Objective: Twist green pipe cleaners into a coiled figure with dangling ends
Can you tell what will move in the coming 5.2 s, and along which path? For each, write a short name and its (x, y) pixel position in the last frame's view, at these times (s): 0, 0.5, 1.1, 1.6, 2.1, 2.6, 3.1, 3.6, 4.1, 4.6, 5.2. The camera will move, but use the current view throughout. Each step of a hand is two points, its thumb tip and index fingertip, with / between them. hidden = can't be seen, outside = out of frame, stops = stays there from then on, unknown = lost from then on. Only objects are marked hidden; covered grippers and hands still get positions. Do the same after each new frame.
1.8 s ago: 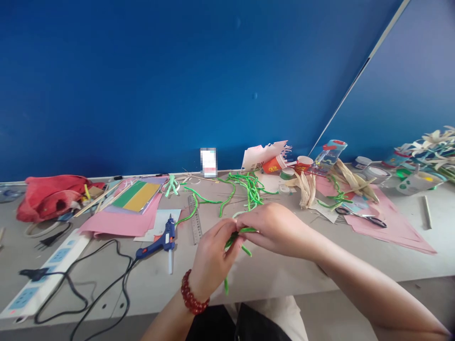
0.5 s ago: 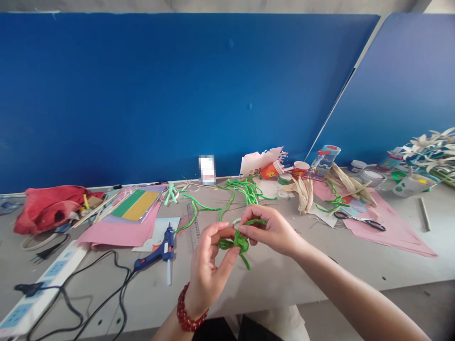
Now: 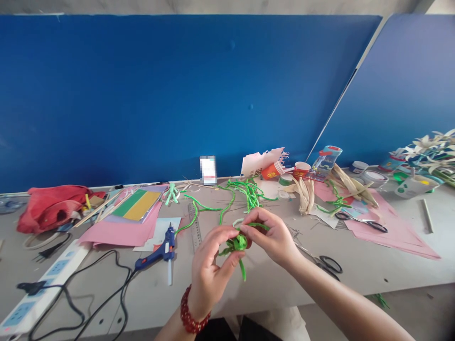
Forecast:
coiled green pipe cleaner figure: (239, 243) (236, 244) (237, 244) (236, 244) (235, 244) (231, 238) (230, 238) (232, 239) (231, 238) (242, 248) (241, 251)
left hand: (238, 250)/(238, 235) (231, 247)/(236, 237) (232, 248)/(236, 237) (230, 249)/(234, 238) (230, 248)/(232, 239) (230, 242)/(227, 233) (229, 241)/(227, 232) (230, 243)/(232, 233) (233, 244)/(236, 237) (244, 251)/(245, 250) (246, 254)/(244, 245)
right hand: (240, 226)/(247, 230) (245, 237)/(247, 242) (246, 236)/(243, 241) (253, 235)/(245, 236) (251, 244)/(244, 242) (250, 245)/(239, 241) (249, 249)/(236, 250) (238, 245)/(238, 248) (239, 237)/(235, 234) (246, 235)/(236, 243) (241, 238)/(242, 247)

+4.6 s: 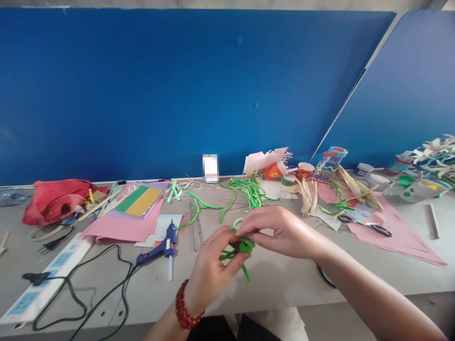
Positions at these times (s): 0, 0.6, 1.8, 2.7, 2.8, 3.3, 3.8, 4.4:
coiled green pipe cleaner figure: (243, 247) (243, 250) (240, 248) (241, 249) (242, 248) (243, 247) (236, 241) (234, 241)
left hand: (246, 250)/(246, 249) (247, 253)/(245, 244) (244, 249)/(242, 242) (244, 252)/(235, 232) (243, 253)/(236, 235) (240, 252)/(248, 245) (230, 248)/(233, 241) (229, 246)/(231, 236)
right hand: (247, 234)/(237, 241) (243, 237)/(244, 246) (248, 238)/(243, 247) (246, 235)/(242, 244) (247, 235)/(242, 244) (252, 236)/(246, 239) (249, 235)/(242, 237) (251, 244)/(245, 248)

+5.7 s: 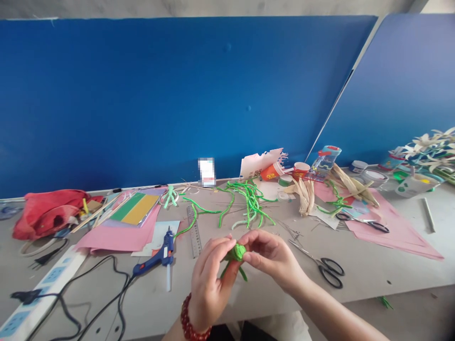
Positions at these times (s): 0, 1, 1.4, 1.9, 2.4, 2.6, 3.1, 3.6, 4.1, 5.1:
coiled green pipe cleaner figure: (238, 253) (241, 254) (238, 252) (238, 255) (238, 258) (238, 260) (241, 270) (244, 272) (247, 274) (243, 264)
left hand: (233, 257)/(236, 246) (235, 257)/(240, 245) (237, 255)/(238, 245) (239, 260)/(239, 249) (239, 264)/(240, 251) (239, 266)/(240, 255) (238, 272)/(246, 266) (238, 271)/(248, 268) (240, 275)/(246, 273) (241, 272)/(240, 259)
right hand: (243, 257)/(241, 248) (247, 257)/(248, 250) (248, 252)/(242, 250) (248, 266)/(243, 252) (250, 272)/(247, 254) (251, 273)/(248, 256) (251, 269)/(253, 273) (258, 273)/(257, 277) (249, 271)/(254, 268) (250, 270)/(249, 261)

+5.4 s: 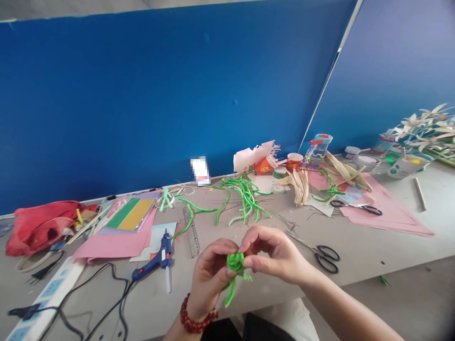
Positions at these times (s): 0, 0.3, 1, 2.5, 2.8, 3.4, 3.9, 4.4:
coiled green pipe cleaner figure: (235, 263) (236, 263) (236, 258) (233, 252) stops
left hand: (232, 269)/(232, 255) (235, 270)/(235, 255) (237, 264)/(237, 252) (232, 259)/(232, 246) (230, 257)/(229, 247) (231, 260)/(229, 248) (232, 257)/(231, 247) (231, 255)/(233, 246)
right hand: (242, 265)/(243, 255) (241, 268)/(247, 256) (243, 263)/(250, 252) (235, 255)/(241, 245) (236, 255)/(238, 248) (236, 255)/(240, 261) (240, 253)/(239, 258) (240, 251)/(239, 253)

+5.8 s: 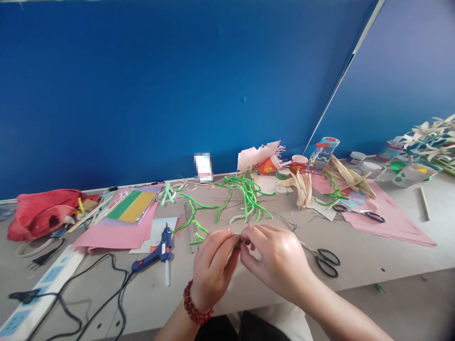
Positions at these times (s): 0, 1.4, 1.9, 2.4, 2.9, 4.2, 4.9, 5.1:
coiled green pipe cleaner figure: (237, 243) (233, 241) (234, 241) (234, 241) (232, 241) (232, 236) stops
left hand: (235, 249)/(242, 239) (230, 245)/(231, 237) (231, 246)/(232, 239) (230, 246)/(231, 238) (230, 244)/(230, 237) (235, 240)/(233, 225) (237, 240)/(235, 230) (239, 240)/(236, 231)
right hand: (248, 241)/(247, 248) (244, 246)/(234, 236) (240, 247)/(234, 238) (242, 246)/(234, 239) (242, 247)/(233, 237) (239, 247)/(235, 229) (243, 239)/(237, 239) (243, 239)/(238, 240)

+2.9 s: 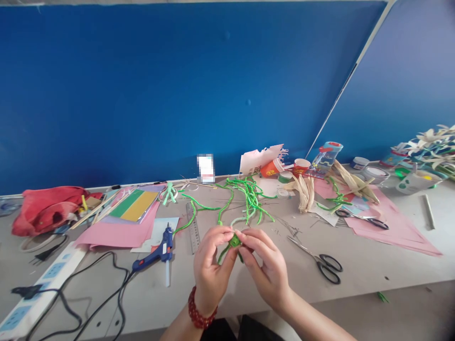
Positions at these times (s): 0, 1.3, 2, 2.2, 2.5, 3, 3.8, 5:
left hand: (232, 245)/(233, 238) (237, 242)/(235, 227) (239, 242)/(237, 231) (241, 242)/(238, 233) (238, 239)/(238, 232) (234, 236)/(236, 231) (238, 241)/(236, 230) (234, 252)/(235, 238)
right hand: (244, 249)/(235, 238) (241, 249)/(237, 231) (245, 241)/(240, 240) (245, 241)/(240, 242) (246, 241)/(241, 243) (245, 244)/(239, 243) (247, 244)/(239, 242) (250, 251)/(243, 253)

